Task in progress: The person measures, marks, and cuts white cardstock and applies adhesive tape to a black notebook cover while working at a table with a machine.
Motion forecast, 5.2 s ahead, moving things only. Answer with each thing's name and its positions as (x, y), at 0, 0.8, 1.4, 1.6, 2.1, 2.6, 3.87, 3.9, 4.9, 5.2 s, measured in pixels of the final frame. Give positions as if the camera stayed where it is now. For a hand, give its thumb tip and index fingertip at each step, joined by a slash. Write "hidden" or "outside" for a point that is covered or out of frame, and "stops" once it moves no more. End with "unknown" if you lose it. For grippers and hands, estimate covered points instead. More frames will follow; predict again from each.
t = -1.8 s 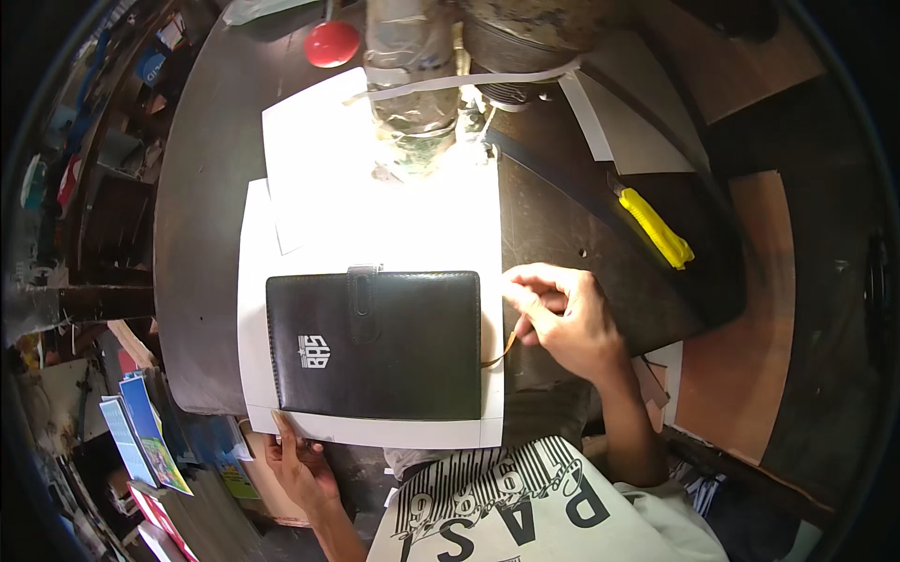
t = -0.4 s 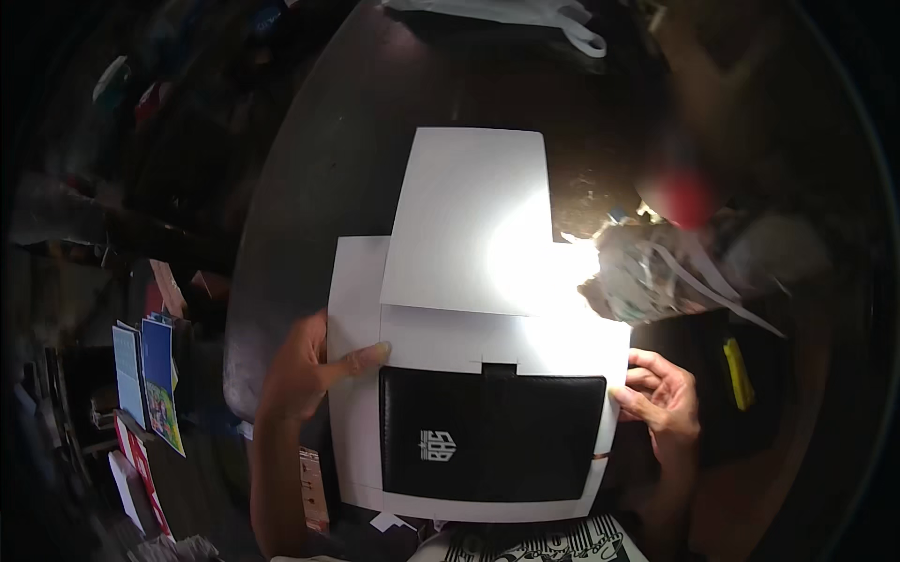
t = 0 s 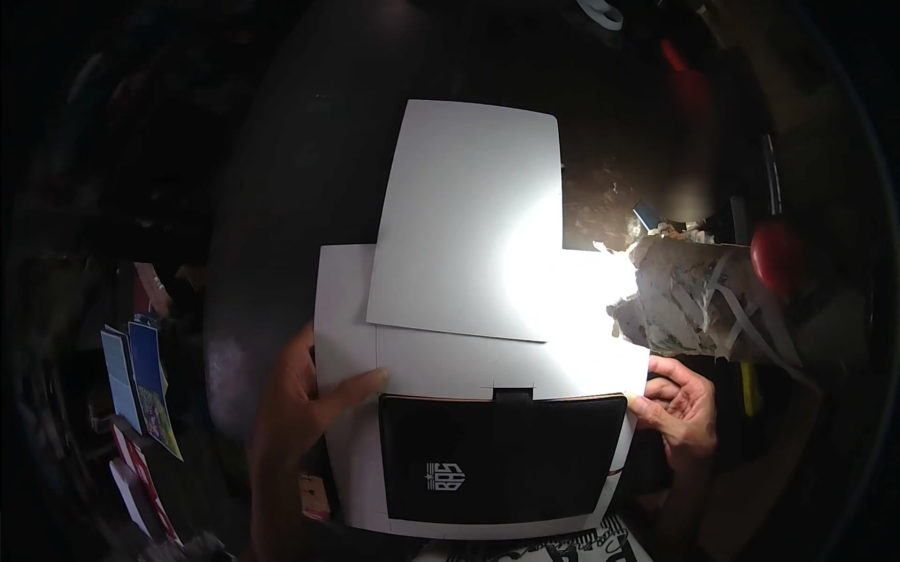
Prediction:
black notebook: (499, 459) (501, 471) (506, 472) (506, 473) (503, 471) (503, 472) (493, 457) (483, 459) (539, 451) (535, 447)
white cardstock frame with cutout: (495, 370) (501, 384) (502, 385) (501, 385) (498, 382) (498, 383) (521, 369) (508, 373) (639, 377) (640, 375)
left hand: (379, 378)/(362, 325) (385, 388)/(358, 330) (391, 389)/(365, 333) (390, 386)/(364, 331) (389, 385)/(361, 329) (386, 385)/(360, 326) (383, 358)/(351, 315) (371, 354)/(343, 314) (344, 443)/(344, 424) (392, 436)/(391, 419)
right hand: (632, 402)/(634, 365) (638, 413)/(646, 380) (642, 411)/(643, 402) (642, 410)/(644, 401) (641, 408)/(643, 395) (643, 411)/(647, 397) (529, 482)/(555, 373) (522, 479)/(548, 376) (589, 444)/(580, 407) (590, 445)/(587, 421)

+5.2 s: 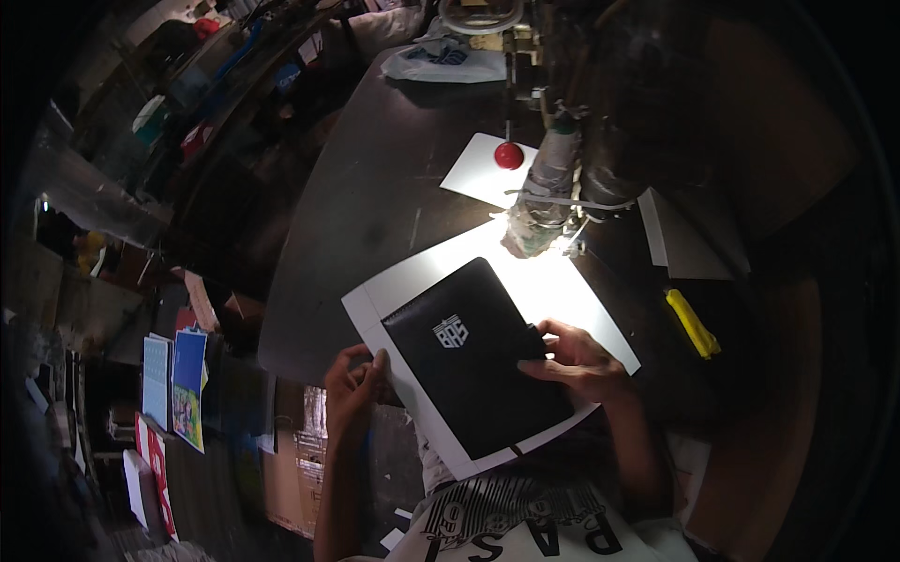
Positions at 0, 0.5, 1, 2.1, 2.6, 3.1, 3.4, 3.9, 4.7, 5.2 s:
black notebook: (475, 360) (422, 303) (372, 274) (353, 232) stops
white cardstock frame with cutout: (541, 292) (540, 328) (540, 328) (540, 328) (540, 328) (540, 328) (540, 328) (540, 328) (449, 331) (468, 326)
white cardstock sheet with rounded corners: (485, 173) (485, 173) (485, 173) (485, 173) (485, 173) (485, 173) (456, 185) (637, 276) (605, 333) (598, 331)
roll of white tape: (481, 11) (481, 11) (481, 11) outside (380, 158) (472, 334) (419, 303) (299, 407) (276, 325) (460, 317)
left hand: (377, 356)/(381, 355) (351, 319)/(359, 313) (330, 271)/(316, 269) (487, 32)/(494, 24) (415, 192)/(382, 150) (496, 357)/(504, 334) (438, 327)/(443, 302) (337, 391)/(320, 397) (286, 317)/(270, 309) (496, 364)/(499, 339)
right hand: (525, 366)/(522, 349) (481, 316)/(482, 293) (601, 281)/(604, 275) (613, 480)/(608, 494) (577, 519)/(572, 534) (603, 210)/(614, 191) (571, 187)/(583, 133) (705, 298)/(719, 283) (641, 388)/(663, 368) (675, 335)/(694, 312)

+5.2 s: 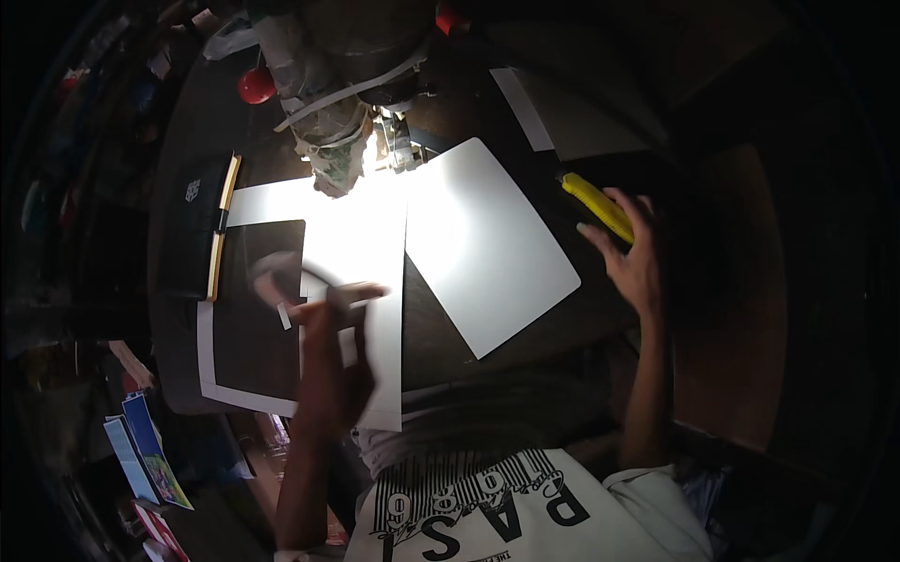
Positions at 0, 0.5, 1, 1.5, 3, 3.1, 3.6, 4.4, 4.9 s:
white cardstock sheet with rounded corners: (487, 244) (474, 238) (487, 223) (497, 218) (497, 221) (471, 199) (472, 208) stops
roll of white tape: (295, 285) (375, 253) (393, 268) (419, 239) (423, 237) (397, 234) (373, 228) (377, 407) (373, 415)
yellow utility knife: (599, 207) (516, 308) (533, 297) (601, 239) (562, 380) (575, 391) (625, 224) (628, 236) (628, 236)
small white cardstock piece: hidden hidden hidden hidden (484, 310) (480, 313) (469, 331) stops
left hand: (366, 324)/(361, 292) (455, 354)/(402, 254) (461, 361)/(417, 265) (485, 312)/(431, 229) (454, 340)/(474, 251) (450, 332)/(463, 237) (385, 269)/(372, 243) (321, 403)/(349, 362) (302, 426)/(390, 310)
right hand: (597, 224)/(615, 192) (533, 319)/(513, 289) (555, 296)/(530, 277) (607, 250)/(596, 230) (566, 400)/(570, 367) (577, 401)/(581, 367) (588, 248)/(588, 219) (479, 379)/(468, 360) (441, 430)/(432, 393)

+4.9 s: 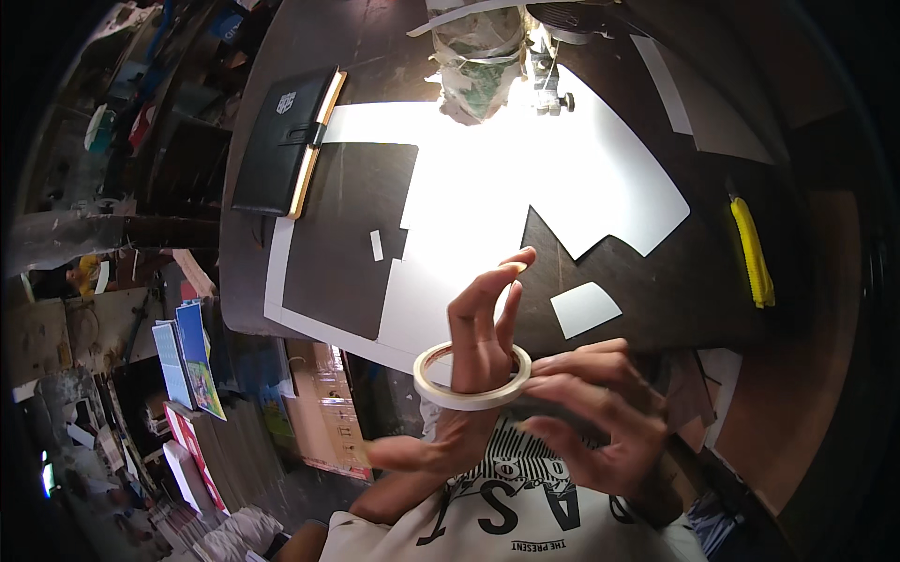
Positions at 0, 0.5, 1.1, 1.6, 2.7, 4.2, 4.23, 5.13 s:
roll of white tape: (471, 374) (476, 420) (526, 437) (482, 413) (479, 451) (635, 156) stops
small white cardstock piece: (585, 309) (585, 309) (585, 309) (585, 309) (573, 310) (547, 363) (541, 361) (383, 257)
left hand: (392, 375)/(506, 260) (531, 394)/(529, 302) (536, 478)/(543, 452) (572, 403)/(556, 362) (512, 380)/(541, 377) (534, 393)/(556, 355) (533, 393)/(554, 355) (382, 244)/(381, 227)
right hand: (539, 405)/(546, 364) (538, 426)/(543, 396) (593, 403)/(585, 387) (579, 376)/(581, 366) (569, 310)/(578, 306) (573, 375)/(558, 350) (570, 375)/(555, 349) (538, 358)/(493, 337)

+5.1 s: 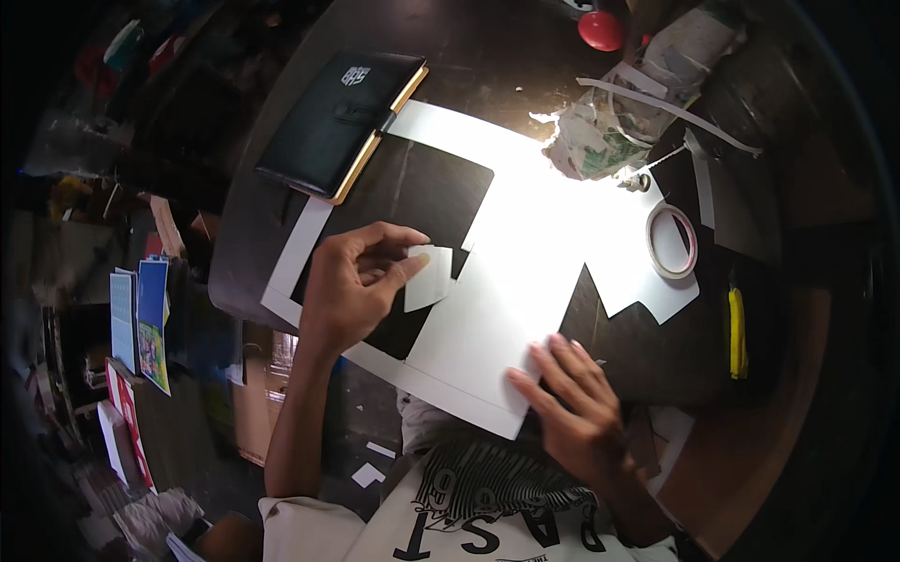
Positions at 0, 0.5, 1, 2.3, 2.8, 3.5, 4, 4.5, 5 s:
white cardstock frame with cutout: (482, 270) (478, 274) (535, 332) (533, 335) (523, 331) stops
small white cardstock piece: (427, 277) (416, 285) (437, 310) (500, 348) stops
left hand: (421, 261)/(420, 242) (402, 270)/(404, 253) (421, 296)/(427, 278) (482, 362)/(492, 332) (471, 352)/(454, 321) (500, 392)/(512, 316) stops
right hand: (546, 398)/(515, 375) (539, 411)/(563, 360) (589, 387)/(592, 365) (594, 381)/(594, 359) (586, 376)/(587, 349) (586, 383)/(592, 360) stops

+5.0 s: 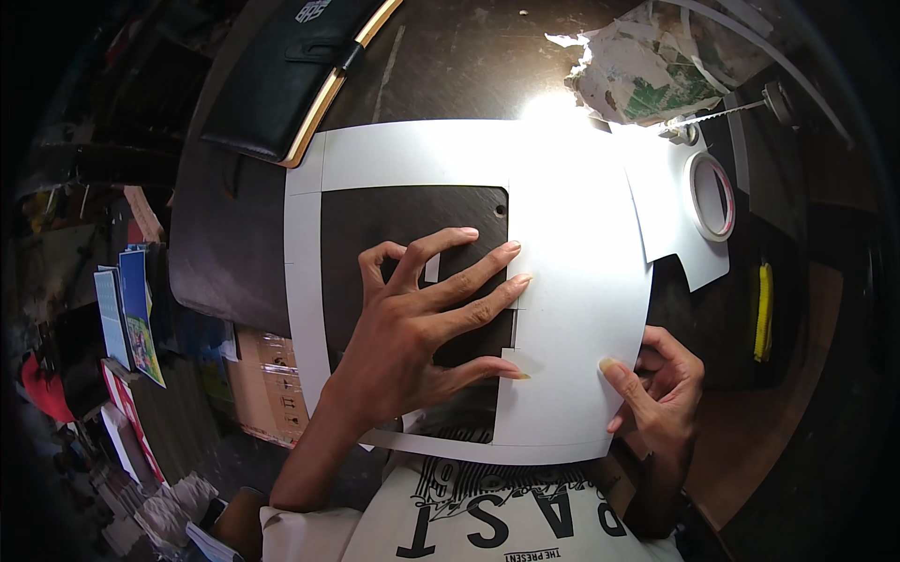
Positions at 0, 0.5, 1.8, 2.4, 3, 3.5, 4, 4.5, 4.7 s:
black notebook: (298, 72) (298, 72) (298, 72) (297, 70) (362, 339) (422, 273) (434, 291) (462, 287) (452, 290)
white cardstock frame with cutout: (540, 303) hidden (553, 296) (553, 296) (553, 296) (532, 246) (576, 314) (567, 242) (560, 249)
small white cardstock piece: (512, 320) (511, 321) (505, 288) hidden hidden hidden hidden hidden hidden
left hand: (509, 380)/(523, 294) (510, 382)/(522, 296) (498, 382)/(502, 238) (280, 94)/(249, 74) (305, 370)/(278, 326) (307, 354)/(302, 360) (356, 373)/(377, 388) (361, 375)/(378, 383) (355, 373)/(365, 369)

